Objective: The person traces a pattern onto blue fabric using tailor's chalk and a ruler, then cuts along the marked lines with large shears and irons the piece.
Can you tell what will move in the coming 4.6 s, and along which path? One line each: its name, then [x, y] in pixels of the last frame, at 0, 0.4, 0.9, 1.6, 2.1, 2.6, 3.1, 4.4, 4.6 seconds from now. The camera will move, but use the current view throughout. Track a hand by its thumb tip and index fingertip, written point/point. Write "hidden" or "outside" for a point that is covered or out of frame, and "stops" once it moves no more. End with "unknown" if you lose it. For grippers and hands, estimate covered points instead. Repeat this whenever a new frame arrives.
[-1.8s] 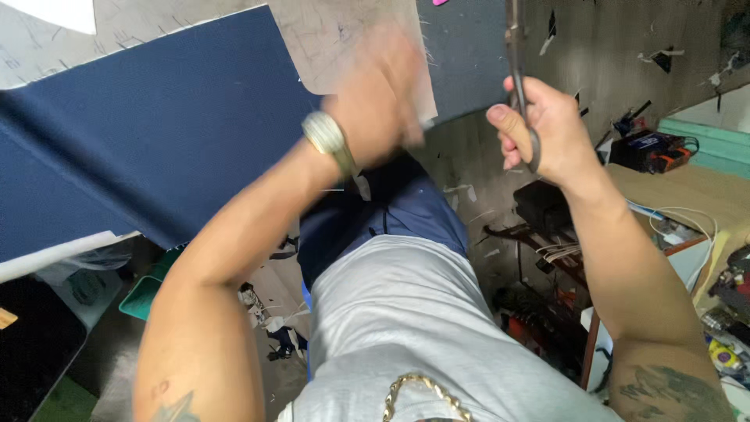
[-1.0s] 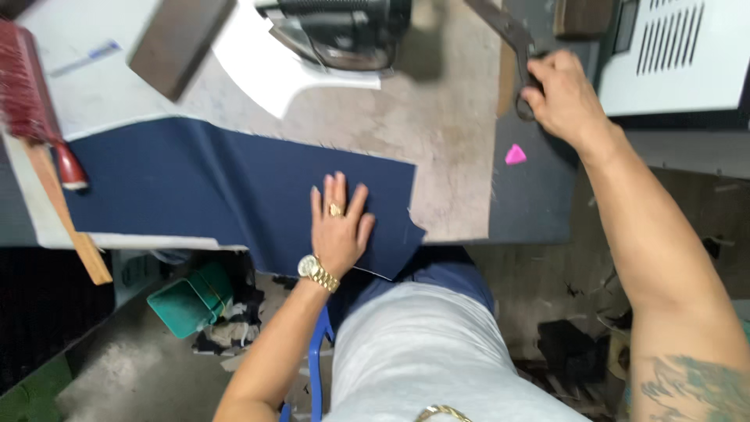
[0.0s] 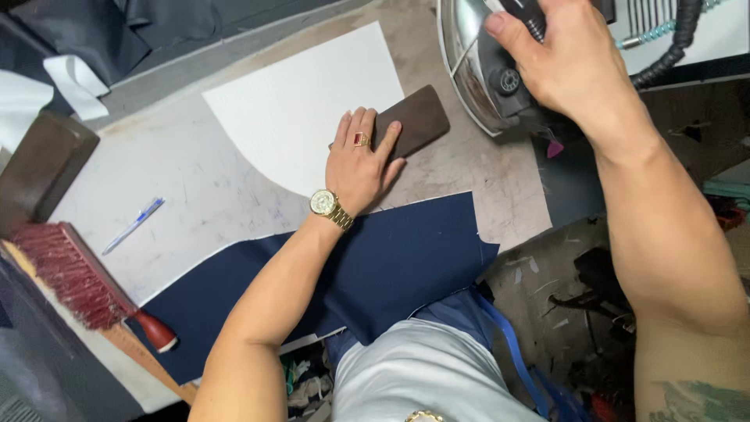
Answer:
large tailor's shears: [527, 54] [527, 54] [527, 54] [527, 54] [527, 54] hidden hidden [578, 128] [607, 222]
navy blue fabric piece: [352, 275] [352, 275] [352, 275] [352, 275] [382, 263] [362, 272] [357, 269] [419, 276] [433, 269]
steam iron: [498, 59] [404, 107] [360, 124] [371, 138] [381, 150] [381, 150] [381, 150] hidden hidden
rectangular metal weight: [404, 124] [266, 83] [246, 114] [260, 180] [260, 180] [260, 180] [260, 180] hidden hidden
red hand brush: [84, 281] [84, 281] [84, 281] [84, 281] [84, 281] [142, 308] [132, 329] hidden hidden
left hand: [398, 149]/[390, 115] [279, 120]/[250, 89] [245, 140]/[238, 118] [230, 195]/[205, 171] [267, 311]/[241, 305] [171, 323]/[137, 329] [263, 283]/[226, 274] [503, 258]/[487, 252] [503, 256]/[488, 252]
right hand: [501, 20]/outside [394, 100]/[401, 71] [343, 161]/[374, 122] unknown

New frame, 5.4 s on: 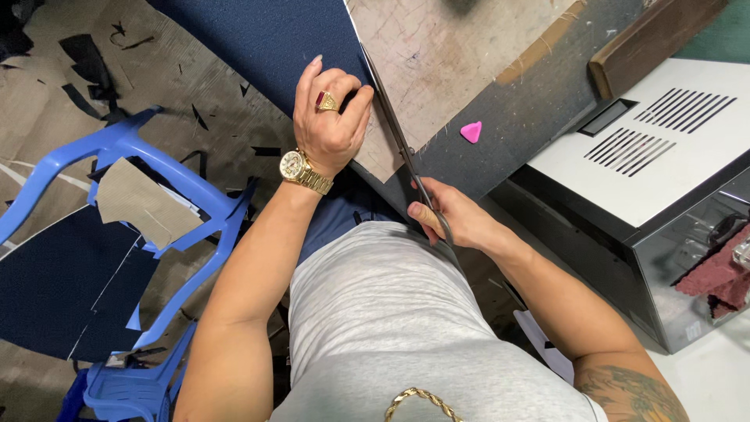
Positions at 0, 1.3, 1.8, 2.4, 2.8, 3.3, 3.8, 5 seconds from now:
large tailor's shears: [405, 155] [400, 150] [386, 112] [385, 108] [372, 76] [366, 67] [348, 21] outside
navy blue fabric piece: [272, 41] [280, 53] [278, 36] [272, 34] [268, 23] [267, 23] [249, 2] outside
left hand: [362, 88]/[369, 91] [360, 87]/[368, 90] [358, 90]/[368, 89] [360, 90]/[366, 88] [365, 92]/[365, 90] [363, 92]/[364, 89] [358, 93]/[357, 88] [350, 93]/[350, 90]
right hand: [408, 208]/[408, 200] [395, 206]/[403, 198] [387, 178]/[396, 173] [390, 175]/[396, 171] [378, 152]/[382, 141] [371, 143]/[377, 139] [353, 106]/[364, 109] [332, 49]/[348, 64]

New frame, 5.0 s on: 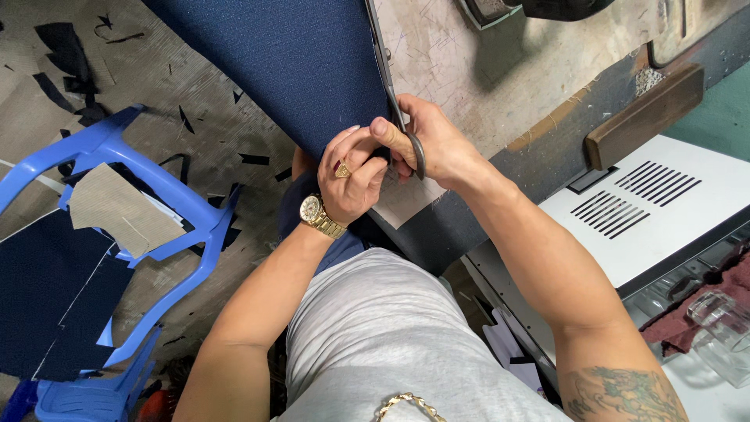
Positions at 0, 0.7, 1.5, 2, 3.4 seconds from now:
large tailor's shears: [384, 64] [419, 170] [375, 152] [362, 129] [348, 89]
navy blue fabric piece: [293, 61] [267, 79] outside outside outside
left hand: [386, 164]/[385, 161] [297, 189]/[300, 189] [340, 107]/[344, 83] [338, 103]/[344, 78] [323, 83]/[329, 70]
right hand: [372, 123]/[381, 129] [430, 218]/[425, 232] [374, 209]/[370, 207] [343, 193]/[353, 180] [319, 153]/[335, 152]

